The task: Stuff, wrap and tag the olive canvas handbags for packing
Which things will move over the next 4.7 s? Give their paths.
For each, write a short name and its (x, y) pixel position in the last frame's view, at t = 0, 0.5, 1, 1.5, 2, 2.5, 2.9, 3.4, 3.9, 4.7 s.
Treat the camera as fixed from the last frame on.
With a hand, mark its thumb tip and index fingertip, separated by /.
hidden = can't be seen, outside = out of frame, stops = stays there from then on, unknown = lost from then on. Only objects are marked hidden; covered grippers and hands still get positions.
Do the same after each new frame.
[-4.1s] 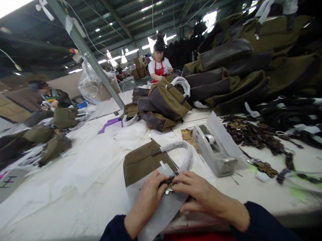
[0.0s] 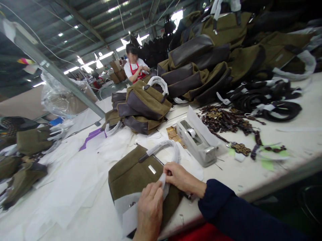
olive canvas handbag: (141, 184) (142, 184) (139, 184) (139, 181) (136, 181) (136, 182) (137, 182) (128, 182) (129, 177) (128, 179)
white wrapping sheet: (137, 203) (137, 204) (136, 203) (134, 202) (132, 202) (133, 202) (132, 203) (122, 199) (125, 193) (126, 195)
left hand: (159, 192)/(165, 193) (166, 197)/(168, 198) (164, 194)/(168, 196) (158, 186)/(162, 188) (156, 190)/(162, 190) (158, 192)/(162, 192) (156, 194)/(161, 189) (146, 188)/(153, 183) (145, 185)/(152, 181) (145, 185)/(153, 181)
right hand: (168, 179)/(168, 178) (167, 177)/(165, 178) (171, 201)/(167, 198) (170, 209)/(160, 191) (166, 206)/(157, 189) (168, 192)/(161, 190) (166, 197)/(159, 187) (159, 187)/(154, 181) (207, 144)/(208, 148) (216, 162)/(221, 166)

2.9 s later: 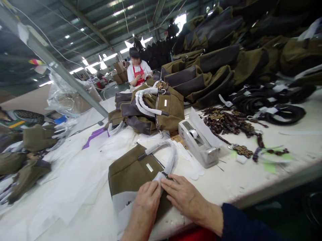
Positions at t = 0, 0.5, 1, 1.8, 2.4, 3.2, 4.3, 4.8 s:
olive canvas handbag: (139, 181) (130, 180) (131, 176) (130, 178) (127, 181) stops
white wrapping sheet: (134, 201) (124, 197) (127, 192) (127, 193) (126, 194) (126, 194) (122, 194) (134, 186)
piece of clear tape: hidden hidden hidden (214, 158) (147, 176) (152, 175) hidden hidden
left hand: (157, 193)/(162, 188) (148, 187)/(155, 182) (146, 184)/(154, 180) (146, 184)/(154, 180) (145, 189)/(151, 189) (144, 189)/(150, 189) (142, 188)/(148, 187) (140, 187)/(144, 180)
right hand: (167, 196)/(160, 186) (160, 186)/(155, 180) (209, 145)/(209, 148) (217, 162)/(222, 167) (149, 179)/(155, 183) (153, 179)/(158, 180) (153, 172)/(147, 169) (152, 178)/(147, 173)

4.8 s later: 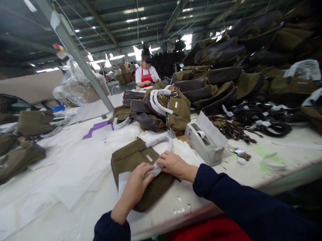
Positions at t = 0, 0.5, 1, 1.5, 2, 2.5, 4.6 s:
olive canvas handbag: (141, 170) (139, 171) (137, 173) (135, 174) (134, 175) (135, 176) (139, 173)
white wrapping sheet: (146, 174) (142, 181) (136, 188) (131, 195) (130, 201) (133, 199) (158, 183)
left hand: (153, 175)/(156, 169) (137, 181)/(139, 171) (131, 185)/(130, 185) (118, 196)/(121, 198) (115, 214)/(124, 212) (122, 206)/(125, 197) (161, 192)/(150, 185)
right hand: (162, 169)/(158, 164) (146, 175)/(146, 171) (141, 182)/(143, 178) (138, 183)/(139, 181) (137, 192)/(139, 193) (149, 207)/(146, 199) (227, 160)/(226, 163)

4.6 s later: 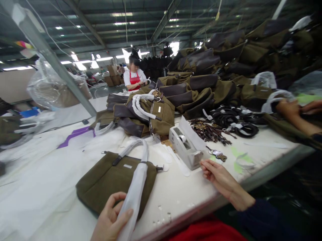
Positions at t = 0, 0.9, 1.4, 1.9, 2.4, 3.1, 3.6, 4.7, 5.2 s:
olive canvas handbag: (117, 184) (117, 184) (117, 184) (117, 184) (117, 184) (120, 190) (122, 192) (124, 196) (137, 204)
white wrapping sheet: (134, 195) (131, 200) (130, 200) (127, 201) (126, 199) (116, 197) (108, 203) (163, 193) (163, 193)
piece of clear tape: (199, 161) (131, 204) (131, 208) (123, 201) hidden hidden hidden hidden hidden
left hand: (135, 206)/(126, 197) (129, 210)/(124, 199) (126, 210)/(122, 199) (123, 205)/(121, 198) (123, 202)/(121, 199) (86, 217)/(86, 215) (72, 201)/(78, 196) (131, 186)/(132, 176) (105, 197)/(102, 191)
right hand: (203, 164)/(203, 166) (131, 206)/(140, 210) (132, 206)/(141, 210) (135, 202)/(128, 197) (125, 208)/(125, 208) (147, 173)/(148, 168) (147, 205)/(149, 193) (159, 155)/(156, 152) unknown

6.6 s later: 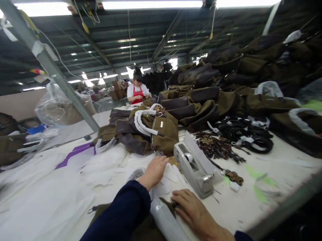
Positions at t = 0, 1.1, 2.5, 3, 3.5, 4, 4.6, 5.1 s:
olive canvas handbag: (146, 226) (146, 226) (146, 226) (146, 226) (146, 226) (146, 226) (146, 226) outside
olive canvas handbag: (162, 130) (162, 131) (151, 116) stops
brown paper hang tag: hidden hidden hidden hidden (162, 145) (166, 199) outside outside
left hand: (163, 165)/(170, 161) (165, 154)/(166, 155) (136, 111)/(136, 115) (173, 149)/(176, 147) (159, 143)/(160, 151) (161, 194)/(163, 208) (121, 198)/(121, 196) (118, 197)/(115, 205)

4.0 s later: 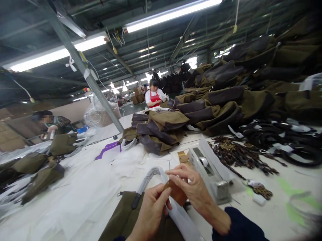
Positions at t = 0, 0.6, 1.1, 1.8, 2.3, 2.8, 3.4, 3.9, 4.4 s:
olive canvas handbag: (133, 221) (133, 221) outside outside stops
brown paper hang tag: (176, 192) outside (147, 233) (145, 231) (140, 223) (140, 224) (139, 223) (136, 220) hidden
left hand: (172, 188)/(174, 200) (141, 188)/(141, 187) (139, 188)/(136, 193) (134, 189)/(135, 194) (136, 192)/(137, 197) (144, 221)/(135, 221) (138, 217)/(138, 205) (138, 214)/(138, 217) (138, 213)/(143, 214)
right hand: (170, 175)/(166, 175) (144, 191)/(146, 196) (142, 195)/(144, 202) (142, 189)/(141, 188) (136, 198)/(137, 197) (139, 195)/(139, 196) (140, 193)/(140, 193) (141, 198)/(140, 197) (142, 199)/(141, 198)

